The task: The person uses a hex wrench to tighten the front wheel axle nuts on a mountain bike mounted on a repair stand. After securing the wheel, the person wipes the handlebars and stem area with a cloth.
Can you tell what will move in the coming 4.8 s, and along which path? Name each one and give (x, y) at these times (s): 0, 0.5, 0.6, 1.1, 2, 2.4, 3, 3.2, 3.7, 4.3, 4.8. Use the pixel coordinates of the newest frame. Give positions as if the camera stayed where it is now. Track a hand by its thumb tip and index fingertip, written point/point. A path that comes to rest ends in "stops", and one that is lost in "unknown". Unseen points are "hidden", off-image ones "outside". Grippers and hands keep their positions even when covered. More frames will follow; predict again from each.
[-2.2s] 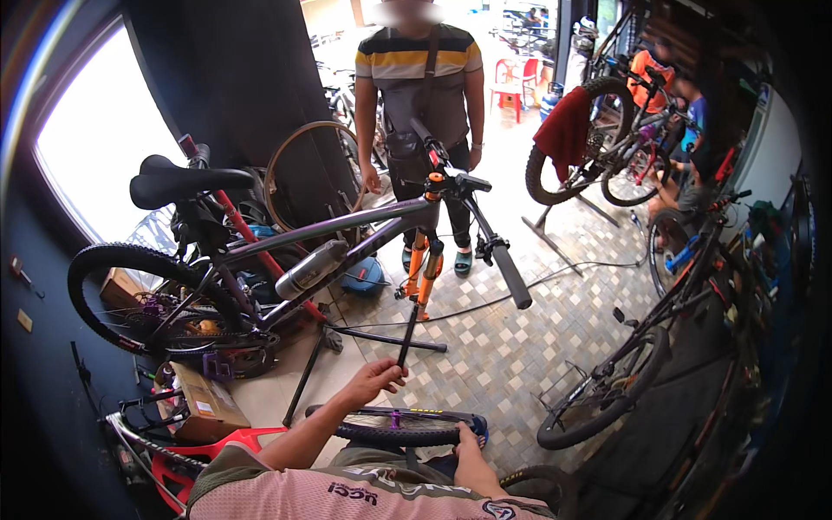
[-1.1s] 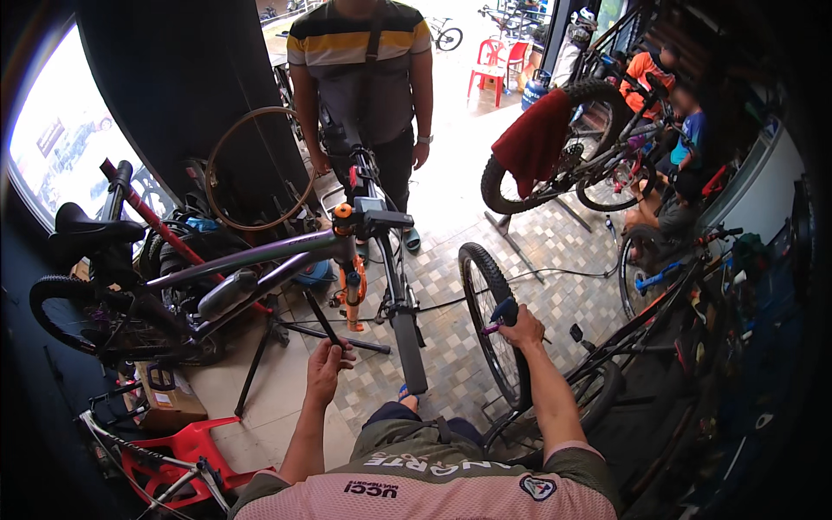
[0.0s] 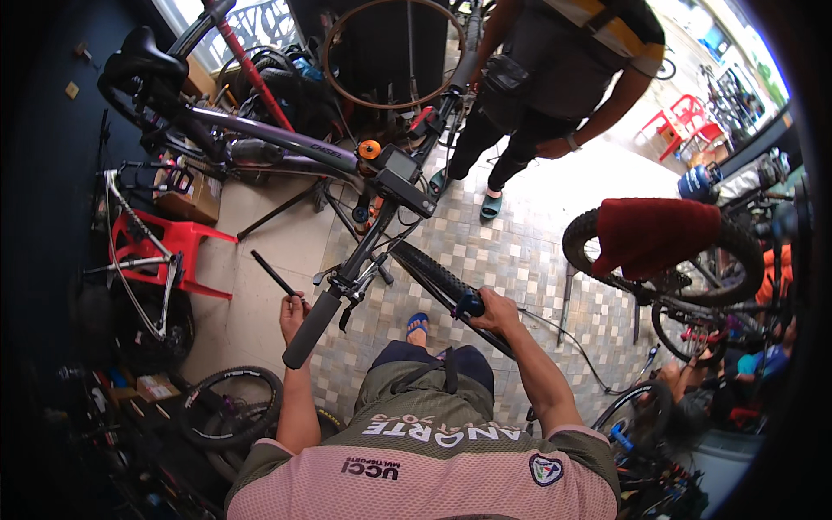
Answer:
knobby bicycle wheel with purple hub: (451, 298) (442, 273) (440, 273) (422, 257) (395, 239) (402, 242) (400, 241) (402, 241) (389, 238) stops
black thru axle: (276, 277) (343, 378) (367, 384) (422, 350) (424, 206) (427, 200) (414, 194) (420, 191) (424, 195) (452, 187) (449, 190)
blue T-handle hex wrench: (469, 305) (442, 261) (439, 255) (418, 244) (444, 213) (437, 215) (425, 218) (420, 219) (448, 229) (470, 218) (470, 221)
left hand: (295, 296)/(301, 296) (361, 385)/(367, 385) (386, 391)/(392, 390) (439, 365)/(442, 362) (430, 231)/(422, 227) (430, 219)/(419, 216) (428, 219)/(416, 215) (431, 220)/(415, 212) (366, 260)/(356, 267) (357, 244)/(355, 249) (355, 249)/(362, 254)
right hand: (470, 320)/(480, 297) (447, 274)/(447, 251) (443, 266)/(442, 243) (417, 256)/(419, 235) (434, 228)/(426, 220) (430, 215)/(420, 212) (427, 214)/(418, 217) (431, 211)/(421, 214) (442, 213)/(431, 214) (465, 204)/(457, 205) (464, 206)/(458, 208)

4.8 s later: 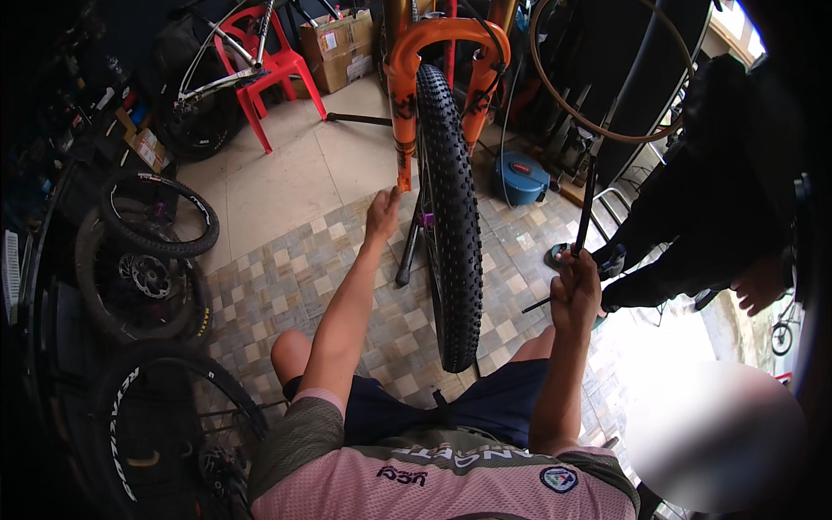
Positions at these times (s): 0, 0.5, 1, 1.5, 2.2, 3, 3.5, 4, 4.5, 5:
knobby bicycle wheel with purple hub: (449, 218) (445, 219) (429, 220) (408, 217) (414, 214) (414, 197) (430, 197) (402, 195) (379, 193) (388, 190)
black thru axle: (586, 208) (588, 214) (581, 224) (560, 237) (551, 235) (550, 233) (547, 239) (534, 223) (484, 204) (488, 193)
blue T-handle hex wrench: (575, 285) (583, 288) (588, 291) (583, 289) (583, 278) (586, 280) (585, 281) (583, 252) (527, 222) (531, 194)
left hand: (394, 185)/(398, 208) (405, 186)/(408, 193) (387, 222)/(405, 234) (422, 235)/(421, 242) (425, 241)/(424, 241) (427, 222)/(427, 218) (434, 214)/(434, 208) (419, 215)/(421, 207) (404, 214)/(406, 202) (414, 203)/(415, 199)
right hand: (586, 252)/(575, 250) (592, 258)/(580, 256) (583, 267)/(580, 264) (566, 272)/(561, 272) (566, 262)/(561, 263) (570, 262)/(565, 261) (569, 264)/(564, 264) (559, 245)/(554, 244) (514, 215)/(510, 216) (518, 188)/(519, 196)

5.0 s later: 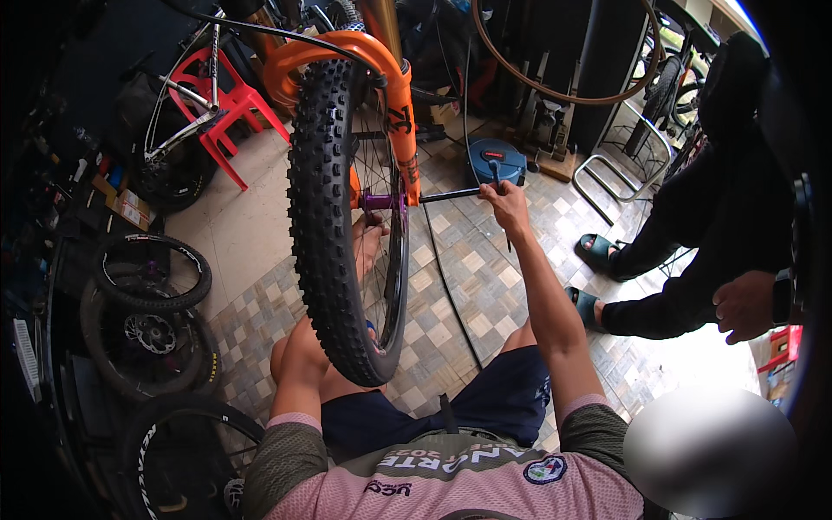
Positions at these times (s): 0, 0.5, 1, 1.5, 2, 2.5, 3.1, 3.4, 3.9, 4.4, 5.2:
black thru axle: (451, 195) (447, 197) (418, 198) hidden hidden hidden hidden hidden hidden hidden hidden
blue T-handle hex wrench: (498, 186) (494, 200) (430, 198) (466, 196) (454, 205) (446, 200) (443, 201) (443, 208) (443, 204) (450, 211) (433, 208)
left hand: (378, 221)/(379, 216) (375, 227)/(377, 220) (367, 225)/(372, 224) (373, 224)/(375, 219) (375, 226)/(376, 220) (374, 226)/(375, 219) (366, 220)/(371, 219) (362, 217)/(371, 218) (363, 217)/(373, 219) (384, 226)/(384, 220) (367, 233)/(365, 223)
right hand: (483, 183)/(485, 191) (475, 192)/(478, 198) (426, 206)/(426, 204) (465, 196)/(464, 196) (450, 196)/(447, 204) (441, 195)/(441, 190) (439, 196)/(443, 191) (439, 198)/(440, 195) (431, 196)/(437, 192) (452, 229)/(467, 217) (446, 202)/(440, 226)

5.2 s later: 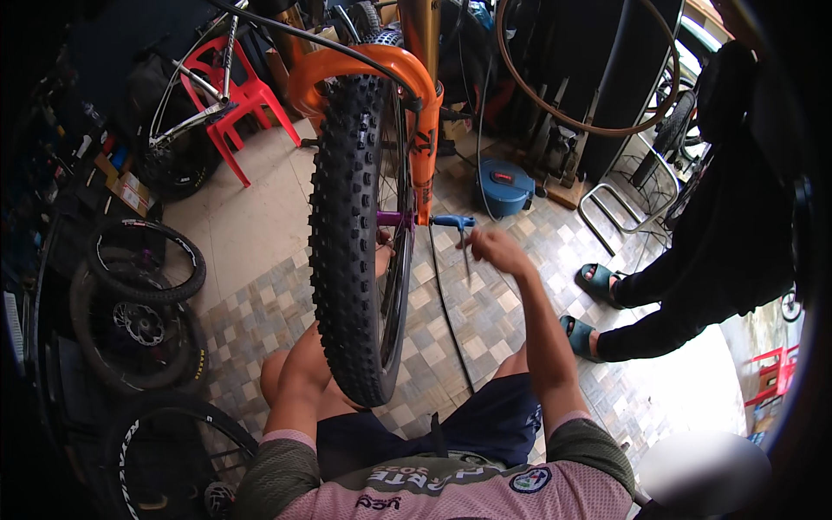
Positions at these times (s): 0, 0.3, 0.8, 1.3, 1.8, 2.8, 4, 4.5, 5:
knobby bicycle wheel with purple hub: (361, 234) (371, 231) (372, 230) (368, 232) (366, 232) (367, 232) (384, 240) (384, 230) (418, 246)
blue T-handle hex wrench: (458, 229) (467, 231) (469, 232) (463, 236) (459, 227) (461, 227) (466, 229) (457, 213) (471, 202)
left hand: (385, 243)/(385, 233) (397, 245)/(398, 232) (399, 242)/(402, 231) (391, 244)/(394, 234) (390, 247)/(393, 238) (396, 241)/(398, 236) (396, 233)/(402, 235) (365, 236)/(368, 238) (442, 185)/(384, 135)
right hand: (473, 225)/(461, 248) (495, 215)/(469, 244) (493, 223)/(469, 249) (494, 239)/(462, 264) (461, 240)/(461, 213) (463, 218)/(462, 231) (459, 207)/(472, 228) (458, 187)/(464, 215) (463, 184)/(461, 210)

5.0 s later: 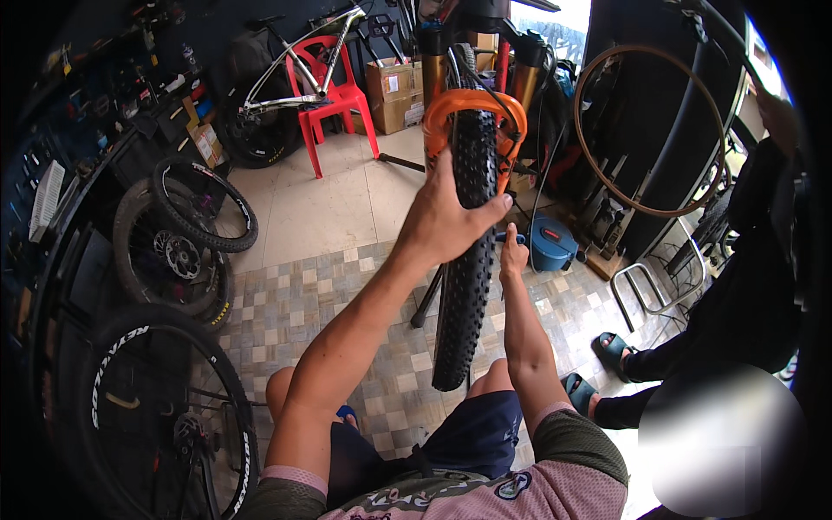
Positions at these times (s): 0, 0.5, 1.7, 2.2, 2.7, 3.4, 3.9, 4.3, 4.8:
blue T-handle hex wrench: (512, 239) (514, 252) (539, 266) (495, 408) (469, 447) (435, 397) (324, 375) (250, 350) (183, 309)
left hand: (502, 195)/(466, 152) (495, 209)/(456, 155) (497, 179)/(475, 158) (404, 410)/(405, 387) (205, 318)/(208, 333) (282, 206)/(282, 228) (338, 172)/(325, 187) (342, 171)/(363, 179) (465, 143)/(475, 145)
right hand: (509, 221)/(502, 245) (511, 235)/(501, 253) (532, 247)/(527, 267) (481, 394)/(494, 416) (440, 468)/(462, 475) (419, 423)/(415, 431) (359, 334)/(371, 351) (234, 338)/(240, 356) (176, 289)/(174, 306)

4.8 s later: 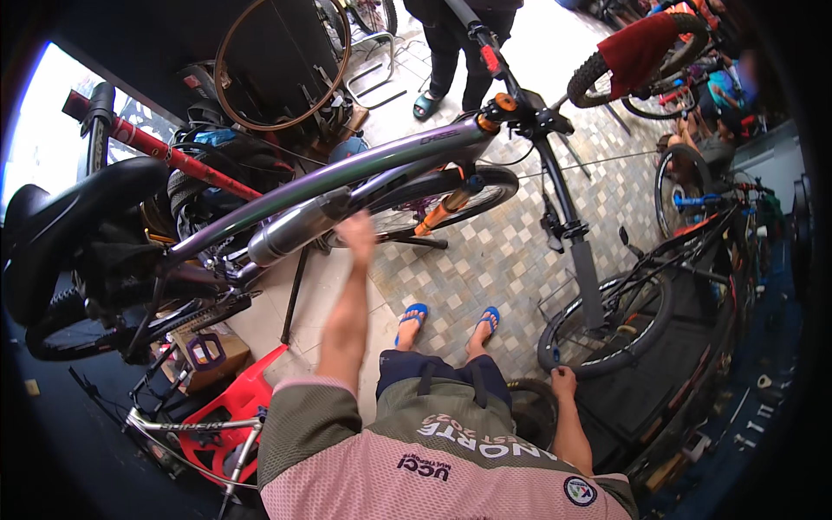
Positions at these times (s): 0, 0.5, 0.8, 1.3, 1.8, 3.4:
blue T-handle hex wrench: (556, 357) (515, 365) (506, 379) (516, 387) (604, 490) hidden
left hand: (370, 215)/(359, 209) (375, 221)/(364, 218) (358, 236)/(344, 223) (505, 389)/(516, 382) (531, 400)/(519, 394) (484, 389)/(482, 370)
right hand: (552, 370)/(557, 369) (508, 382)/(514, 380) (502, 391)/(509, 390) (507, 405)/(510, 403) (583, 498)/(589, 496) outside

